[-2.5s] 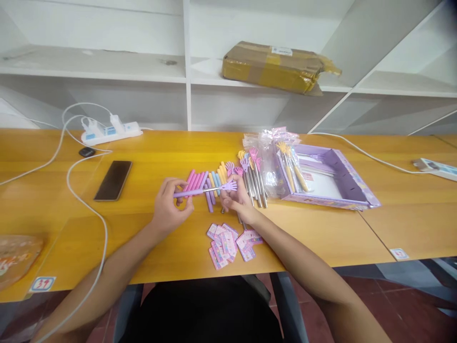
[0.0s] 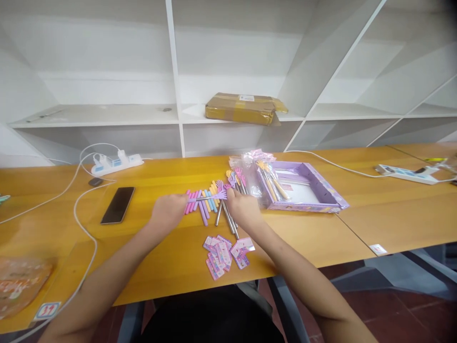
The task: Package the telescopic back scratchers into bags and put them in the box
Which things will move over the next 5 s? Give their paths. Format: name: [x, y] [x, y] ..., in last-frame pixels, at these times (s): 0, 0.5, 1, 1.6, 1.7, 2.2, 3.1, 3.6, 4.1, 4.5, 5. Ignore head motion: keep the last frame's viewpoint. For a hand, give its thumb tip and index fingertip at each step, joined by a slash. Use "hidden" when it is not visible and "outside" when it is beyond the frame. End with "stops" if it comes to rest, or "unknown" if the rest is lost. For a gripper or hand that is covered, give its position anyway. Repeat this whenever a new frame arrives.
purple telescopic back scratcher: [201, 199] [195, 205] [211, 205] [214, 206] [216, 202] [201, 200] [200, 203] [212, 207] [218, 201] [199, 201] [195, 203]
left hand: [180, 203]/[181, 207] [179, 207]/[177, 212] [115, 207]/[112, 211] [129, 211]/[125, 215] [135, 208]/[131, 213] [189, 201]/[187, 205] [151, 204]/[151, 210] [132, 211]/[126, 218] [150, 208]/[148, 212] [194, 206]/[191, 208] [188, 209]/[189, 212]
right hand: [232, 197]/[232, 199] [220, 199]/[218, 202] unknown

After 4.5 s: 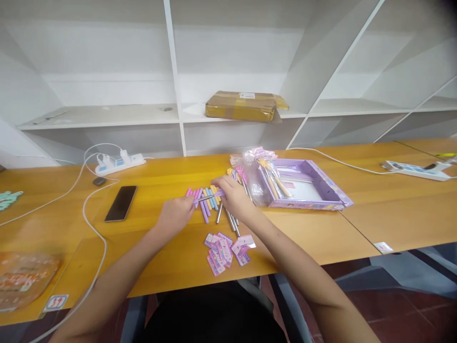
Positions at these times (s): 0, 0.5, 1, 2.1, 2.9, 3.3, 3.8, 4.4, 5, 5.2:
purple telescopic back scratcher: [199, 200] [195, 202] [198, 207] [200, 208] [179, 204] [180, 205] [184, 207] [201, 215] [198, 205] [194, 208]
clear plastic sleeve bag: hidden hidden [253, 171] [160, 220] [143, 204] [147, 202] [150, 204] [155, 199] stops
left hand: [194, 205]/[192, 207] [189, 208]/[190, 211] [192, 214]/[194, 212] [202, 221]/[202, 227] [176, 200]/[177, 204] [178, 201]/[179, 206] [185, 205]/[185, 206] [188, 208]/[188, 209] [168, 195]/[169, 198] [171, 197]/[172, 200]
right hand: [225, 196]/[209, 187] [252, 184]/[256, 182] [262, 184]/[260, 181] [208, 204]/[204, 196] [216, 209]/[213, 207] [217, 208]/[212, 207] [214, 212]/[209, 207] [207, 218]/[202, 201] [224, 214]/[216, 208] [222, 226]/[218, 212]

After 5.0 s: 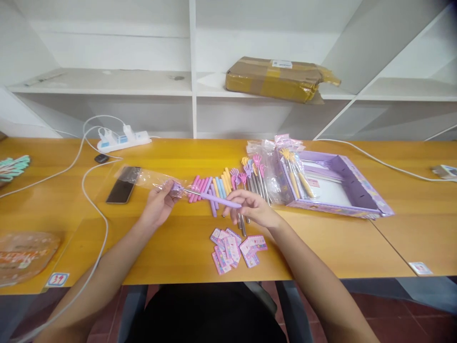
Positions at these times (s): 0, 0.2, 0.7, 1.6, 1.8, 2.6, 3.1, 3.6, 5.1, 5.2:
purple telescopic back scratcher: [207, 197] [202, 200] [180, 197] [184, 197] [186, 199] [187, 200] [189, 201] [213, 221] [196, 265] [196, 265]
clear plastic sleeve bag: [159, 182] [159, 182] [173, 192] [181, 193] [180, 191] [179, 193] [182, 195] [213, 213] [197, 256] [197, 255]
left hand: [173, 182]/[174, 185] [176, 184]/[177, 187] [206, 211]/[207, 209] [203, 209]/[201, 210] [207, 215]/[204, 211] [210, 224]/[209, 218] [211, 226]/[210, 215] [214, 262]/[215, 253] [195, 196]/[194, 206] [195, 196]/[194, 206]
right hand: [239, 212]/[228, 202] [234, 225]/[230, 207] [206, 222]/[209, 202] [215, 229]/[209, 227] [212, 228]/[210, 227] [211, 216]/[214, 219] [214, 211]/[218, 221] [214, 214]/[213, 207] [230, 242]/[225, 229] [229, 242]/[226, 229]

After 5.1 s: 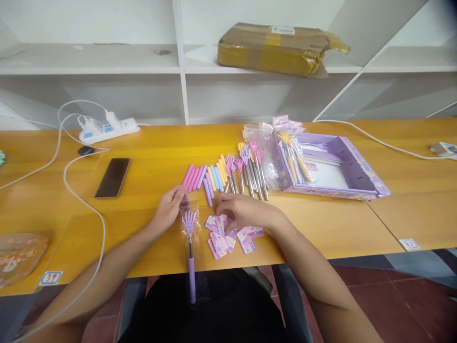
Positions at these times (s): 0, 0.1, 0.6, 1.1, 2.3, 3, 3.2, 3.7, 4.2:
pink and purple label card: [222, 224] [222, 223] [213, 207] [211, 198] [206, 198] [203, 203] [204, 202] [202, 203] [202, 208]
left hand: [187, 187]/[187, 198] [186, 187]/[187, 198] [194, 194]/[198, 197] [204, 205]/[207, 204] [204, 206]/[210, 202] [203, 206]/[208, 200] [202, 204]/[207, 197] [200, 202]/[205, 198] [199, 201]/[204, 202]
right hand: [225, 231]/[220, 219] [225, 231]/[222, 219] [212, 206]/[210, 203] [208, 201]/[209, 190] [214, 197]/[209, 182] [209, 202]/[200, 196] [212, 201]/[201, 194] [213, 199]/[206, 184] [208, 198]/[206, 185]

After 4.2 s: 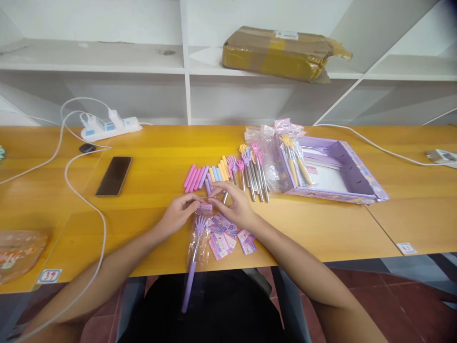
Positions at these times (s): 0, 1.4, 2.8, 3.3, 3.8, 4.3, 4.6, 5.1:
purple telescopic back scratcher: [193, 263] [192, 262] [338, 142] [310, 165] stops
clear plastic sleeve bag: [196, 253] [195, 253] [340, 129] [308, 159] stops
pink and purple label card: [204, 208] [206, 206] [348, 87] [296, 129] stops
pink tube handle: [189, 175] [189, 175] [189, 175] [189, 175] [189, 175] [188, 182] [184, 186] [186, 189]
left hand: [202, 201]/[206, 203] [204, 207]/[211, 207] [185, 186]/[191, 188] [184, 187]/[188, 188] [183, 185]/[186, 177] [186, 191]/[183, 186] [181, 194]/[180, 190] [182, 194]/[181, 199]
right hand: [211, 199]/[209, 185] [209, 209]/[201, 184] [322, 158]/[332, 143] [319, 161]/[317, 154] [270, 165]/[268, 168] [257, 171]/[261, 171] [260, 168]/[264, 167] [264, 161]/[264, 160]

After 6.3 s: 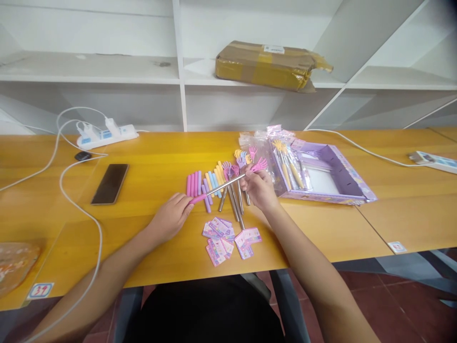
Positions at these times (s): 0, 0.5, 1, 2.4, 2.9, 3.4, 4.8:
metal telescopic rod with pink claw: [237, 178] [236, 178] [235, 179] [230, 184] [228, 186] [221, 190] [212, 193]
right hand: [245, 172]/[248, 171] [245, 173]/[245, 172] [242, 174]/[243, 173] [245, 170]/[245, 176] [241, 173]/[241, 178] [233, 178]/[235, 181] [224, 189]/[229, 169]

